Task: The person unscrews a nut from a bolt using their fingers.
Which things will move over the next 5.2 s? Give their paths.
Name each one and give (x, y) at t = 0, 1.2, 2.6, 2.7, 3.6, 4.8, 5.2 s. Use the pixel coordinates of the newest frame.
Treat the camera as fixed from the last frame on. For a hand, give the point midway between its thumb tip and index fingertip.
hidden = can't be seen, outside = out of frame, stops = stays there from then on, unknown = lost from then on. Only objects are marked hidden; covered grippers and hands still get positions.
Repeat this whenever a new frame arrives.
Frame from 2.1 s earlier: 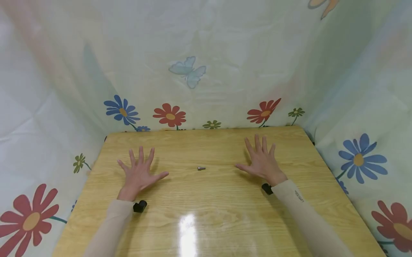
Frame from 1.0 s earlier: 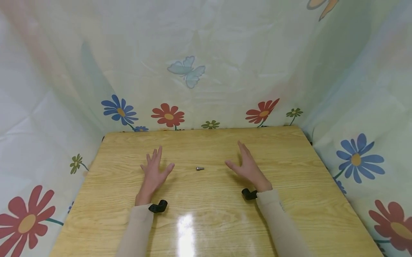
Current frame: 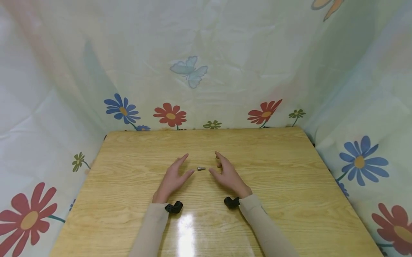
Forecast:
left hand: (200, 162) (209, 168) (208, 167) (208, 167) (211, 168) stops
right hand: (221, 160) (214, 168) (211, 168) (211, 167) (215, 166) (211, 169) (211, 170)

